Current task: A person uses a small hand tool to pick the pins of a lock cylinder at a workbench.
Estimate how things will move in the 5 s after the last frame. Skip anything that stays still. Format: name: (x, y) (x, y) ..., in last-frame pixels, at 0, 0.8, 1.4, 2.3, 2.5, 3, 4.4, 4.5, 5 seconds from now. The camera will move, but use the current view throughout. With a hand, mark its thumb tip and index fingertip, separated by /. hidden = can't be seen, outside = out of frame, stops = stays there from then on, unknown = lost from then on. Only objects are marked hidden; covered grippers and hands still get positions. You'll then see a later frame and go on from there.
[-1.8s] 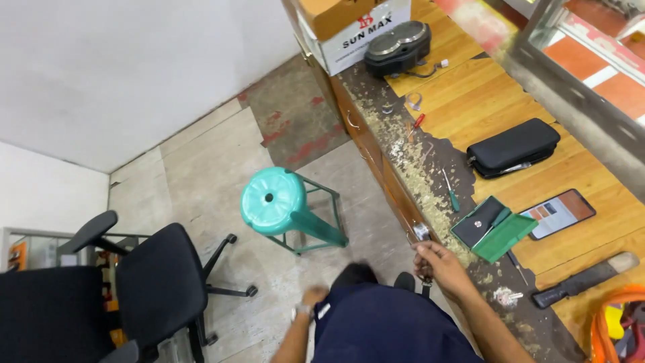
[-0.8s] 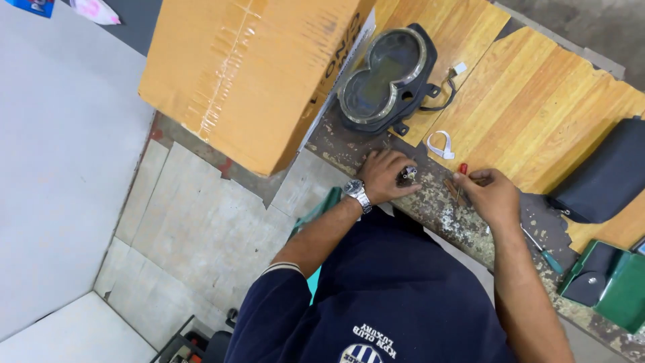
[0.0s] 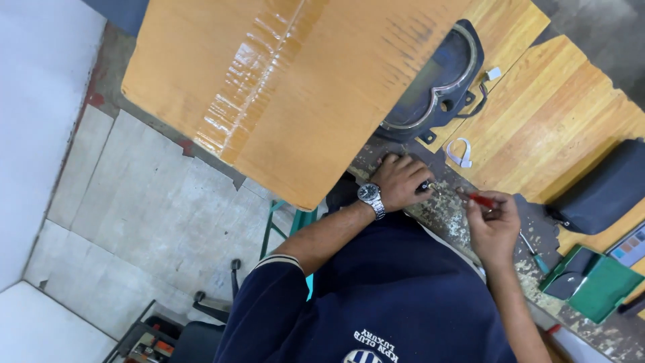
red-handled lock pick: (480, 200) (456, 197) stops
right hand: (471, 202)/(484, 196) (450, 196)/(452, 191) (443, 195)/(448, 191) stops

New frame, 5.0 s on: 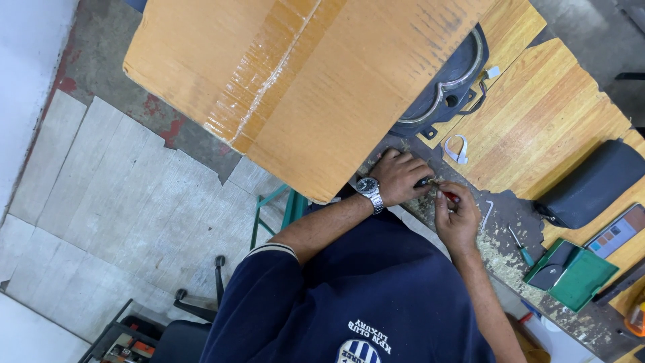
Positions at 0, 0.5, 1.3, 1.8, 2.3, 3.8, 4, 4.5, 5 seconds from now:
red-handled lock pick: (450, 196) (450, 195) (450, 196) (449, 196) (450, 195) (469, 197) (468, 192) (464, 188) (462, 187)
right hand: (441, 191)/(443, 188) (442, 191)/(444, 189) (441, 191)/(444, 189) (441, 191)/(443, 189) (442, 191)/(444, 189) (458, 193)/(459, 190) (458, 188)/(457, 184) (454, 186)/(452, 182) (456, 186)/(452, 180)

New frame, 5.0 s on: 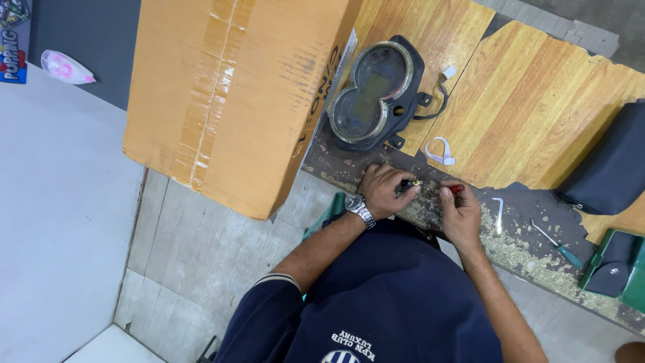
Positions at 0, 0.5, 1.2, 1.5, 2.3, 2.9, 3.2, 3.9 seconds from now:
small metal lock cylinder: (410, 185) (410, 184) (423, 192) (422, 197) (427, 206) (427, 207) (427, 209) (423, 215)
red-handled lock pick: (453, 189) (460, 187) (471, 161) stops
left hand: (417, 185)/(413, 177) (414, 187)/(413, 176) (429, 198)/(428, 186) (415, 185)/(419, 178) (424, 198)/(438, 191) (429, 206)/(434, 190) (429, 209)/(435, 195) (422, 200)/(434, 199)
right hand: (448, 188)/(444, 183) (449, 187)/(444, 183) (425, 201)/(429, 183) (424, 209)/(432, 201) (428, 216)/(436, 212) (429, 221)/(439, 213) (428, 222)/(437, 216) (420, 223)/(432, 222)

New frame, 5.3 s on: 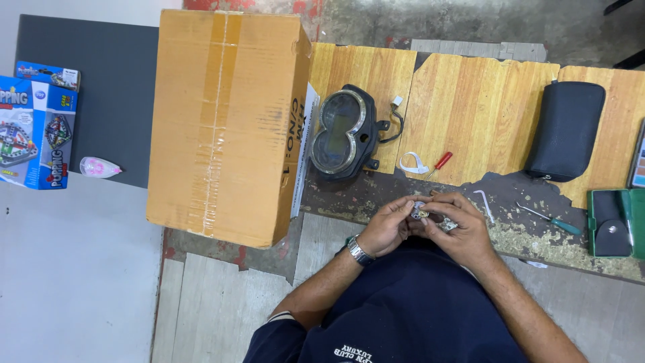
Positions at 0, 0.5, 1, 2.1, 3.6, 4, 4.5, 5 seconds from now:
small metal lock cylinder: (419, 211) (419, 208) (418, 208) (408, 203) (397, 205) stops
red-handled lock pick: (441, 162) (441, 162) (441, 162) (441, 162) (423, 204) (418, 205) stops
left hand: (412, 201)/(429, 197) (409, 208)/(422, 194) (409, 210)/(421, 194) (399, 196)/(404, 188) (403, 206)/(397, 196) stops
right hand: (423, 217)/(424, 206) (426, 217)/(429, 207) (421, 220)/(427, 211) (411, 211)/(412, 203) (420, 205)/(422, 198) (415, 205)/(417, 200) stops

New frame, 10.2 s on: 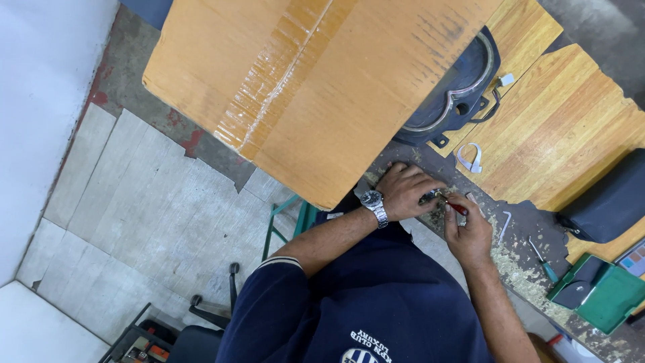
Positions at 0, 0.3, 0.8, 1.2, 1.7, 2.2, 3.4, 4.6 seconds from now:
right hand: (449, 204)/(452, 201) (447, 206)/(451, 202) (447, 205)/(452, 201) (448, 205)/(450, 200) (452, 203)/(456, 199) (458, 202)/(461, 199) stops

